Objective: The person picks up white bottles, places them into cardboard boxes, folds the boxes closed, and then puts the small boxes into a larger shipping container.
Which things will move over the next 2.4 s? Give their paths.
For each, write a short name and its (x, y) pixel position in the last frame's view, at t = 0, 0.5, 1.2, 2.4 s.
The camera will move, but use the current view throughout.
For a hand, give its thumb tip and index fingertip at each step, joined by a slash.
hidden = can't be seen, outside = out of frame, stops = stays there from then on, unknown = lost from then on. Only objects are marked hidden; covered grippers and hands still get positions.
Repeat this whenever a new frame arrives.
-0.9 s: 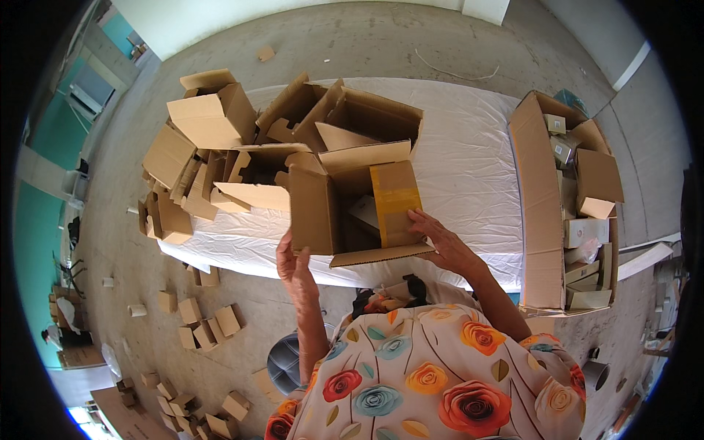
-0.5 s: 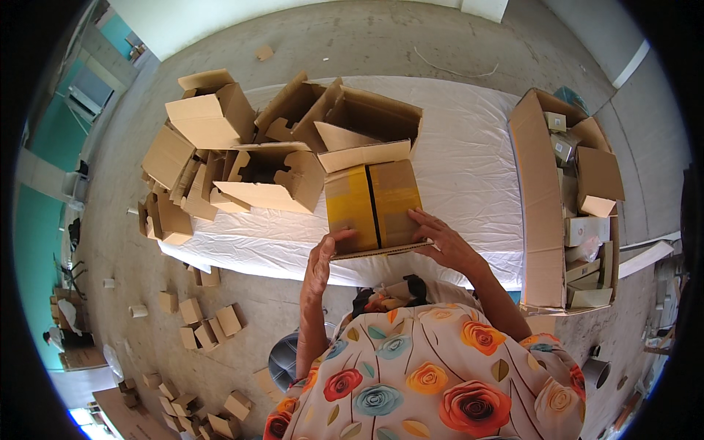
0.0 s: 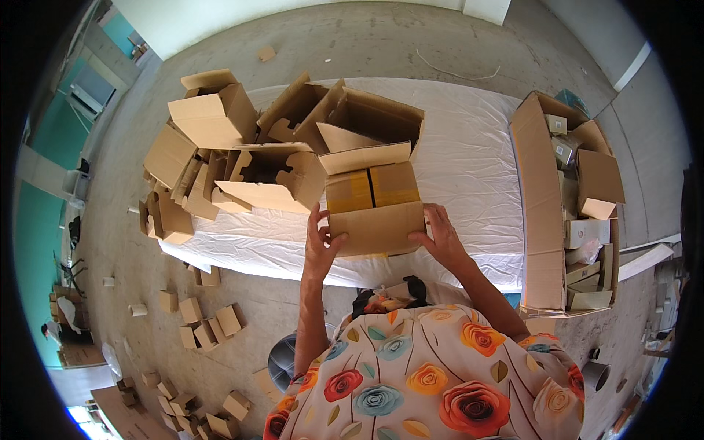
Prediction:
cardboard box with yellow tape: (374, 207) (375, 208) (436, 215) (487, 121)
left hand: (346, 238)/(320, 205) (344, 191)/(328, 168) (408, 218)/(388, 209) (379, 176)/(382, 167)
right hand: (412, 235)/(420, 207) (410, 232)/(422, 211) (482, 226)/(481, 213) (489, 141)/(508, 148)

